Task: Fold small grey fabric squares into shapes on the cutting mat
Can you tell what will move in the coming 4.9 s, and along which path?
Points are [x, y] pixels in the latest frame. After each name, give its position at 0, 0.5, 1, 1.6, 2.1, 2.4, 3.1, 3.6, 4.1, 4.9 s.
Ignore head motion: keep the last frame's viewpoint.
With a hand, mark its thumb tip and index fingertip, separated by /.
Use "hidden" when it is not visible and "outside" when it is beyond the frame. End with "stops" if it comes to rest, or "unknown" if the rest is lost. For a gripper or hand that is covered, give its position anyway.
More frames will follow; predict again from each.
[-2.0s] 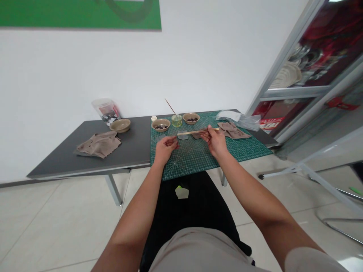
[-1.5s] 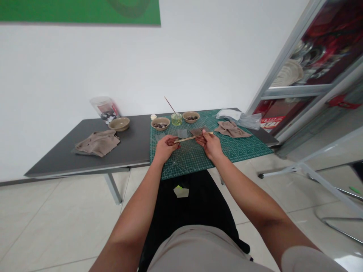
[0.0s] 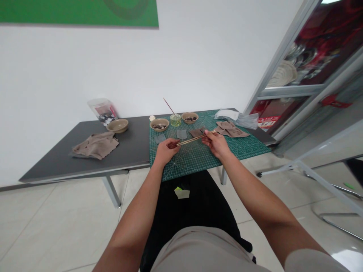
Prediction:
pair of thin wooden sticks: [195, 138] [198, 101] [184, 105] [184, 105] [180, 102] [179, 97] [180, 99] [182, 101] [182, 103] [179, 108]
thin brown paintbrush: [170, 107] [170, 107] [170, 107] [170, 107] [170, 107] [170, 107] [176, 111] [175, 110] [176, 109] [172, 110]
left hand: [181, 147]/[180, 143] [180, 146]/[176, 145] [180, 146]/[177, 145] [180, 147]/[177, 145] [180, 147]/[177, 145] [180, 147]/[177, 145] [180, 147]/[177, 145] [179, 146]/[177, 145] [179, 145]/[176, 144] [176, 143]/[172, 140]
right hand: [205, 130]/[207, 133] [203, 94]/[203, 99] [184, 99]/[186, 103] [186, 97]/[188, 102] [175, 104]/[178, 107] [175, 98]/[177, 102] [174, 100]/[177, 104] [176, 105]/[176, 110] [175, 105]/[174, 112] [176, 119]/[181, 121]

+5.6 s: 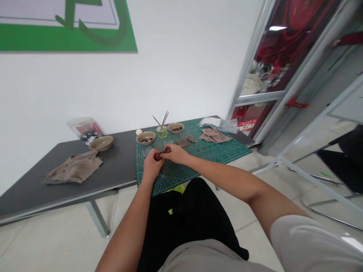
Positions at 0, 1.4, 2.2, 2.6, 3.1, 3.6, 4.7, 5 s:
left hand: [164, 158]/[162, 155] [163, 155]/[162, 153] [161, 156]/[161, 154] [160, 156]/[161, 154] [159, 156]/[160, 154] [155, 153]/[148, 147] [155, 156]/[157, 154] [154, 156]/[156, 155]
right hand: [161, 156]/[164, 155] [179, 130]/[180, 127] [140, 138]/[141, 138] [139, 139]/[142, 140] [142, 138]/[144, 139] [141, 137]/[141, 133] [140, 141]/[143, 140] [140, 140]/[141, 140]

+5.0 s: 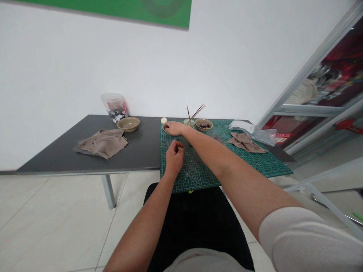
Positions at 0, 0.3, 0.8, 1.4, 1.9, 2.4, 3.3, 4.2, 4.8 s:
small grey fabric square: hidden hidden hidden hidden hidden hidden [216, 140] [195, 143] [201, 145]
left hand: [181, 150]/[183, 148] [180, 149]/[182, 148] [179, 148]/[183, 146] [181, 145]/[179, 143] [181, 144]/[179, 142] [184, 144]/[183, 143] [188, 146]/[188, 143] [191, 150]/[190, 145] [192, 150]/[189, 147]
right hand: [165, 129]/[165, 128] [164, 128]/[164, 129] [166, 122]/[169, 124] [166, 124]/[167, 124] [165, 123]/[167, 124] [217, 145]/[214, 143] [215, 142]/[216, 140] [199, 142]/[196, 144] [204, 142]/[202, 144]

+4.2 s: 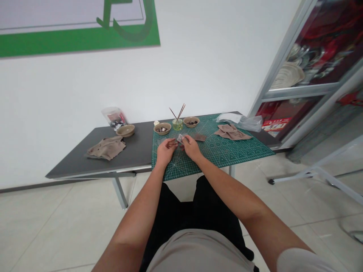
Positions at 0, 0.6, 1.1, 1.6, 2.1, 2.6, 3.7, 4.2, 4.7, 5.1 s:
left hand: [177, 145]/[176, 141] [177, 145]/[175, 143] [177, 146]/[176, 143] [179, 147]/[178, 145] [180, 148]/[177, 146] stops
right hand: [182, 137]/[181, 139] [185, 136]/[185, 139] [181, 141]/[184, 142] [179, 144]/[182, 141] stops

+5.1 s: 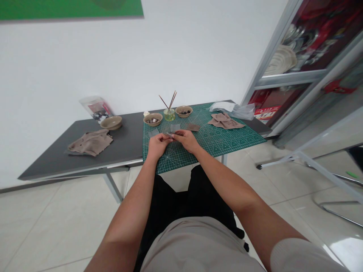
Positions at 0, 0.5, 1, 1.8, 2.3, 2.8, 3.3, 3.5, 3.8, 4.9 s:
left hand: [172, 140]/[170, 141] [170, 139]/[170, 137] [170, 139]/[170, 139] [171, 139]/[171, 138] [170, 139]/[171, 138] [172, 140]/[173, 139] [171, 139]/[170, 137] [172, 140]/[172, 139] [171, 139]/[170, 138] [166, 138]/[166, 134]

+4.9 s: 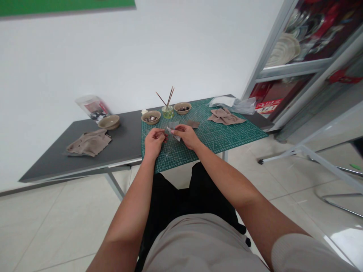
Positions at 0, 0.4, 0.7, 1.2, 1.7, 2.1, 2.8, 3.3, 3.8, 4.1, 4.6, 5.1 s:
left hand: [164, 136]/[164, 132] [164, 135]/[165, 130] [164, 132]/[163, 128] [161, 131]/[158, 128] [167, 136]/[166, 133] [168, 140]/[171, 137] [165, 139]/[171, 135] [166, 139]/[172, 136] stops
right hand: [171, 132]/[174, 131] [172, 131]/[175, 128] [170, 135]/[173, 133] [167, 138]/[169, 137] [172, 139]/[171, 132] [173, 139]/[172, 139] [173, 143]/[171, 142] [173, 144]/[170, 144] [173, 143]/[171, 142] stops

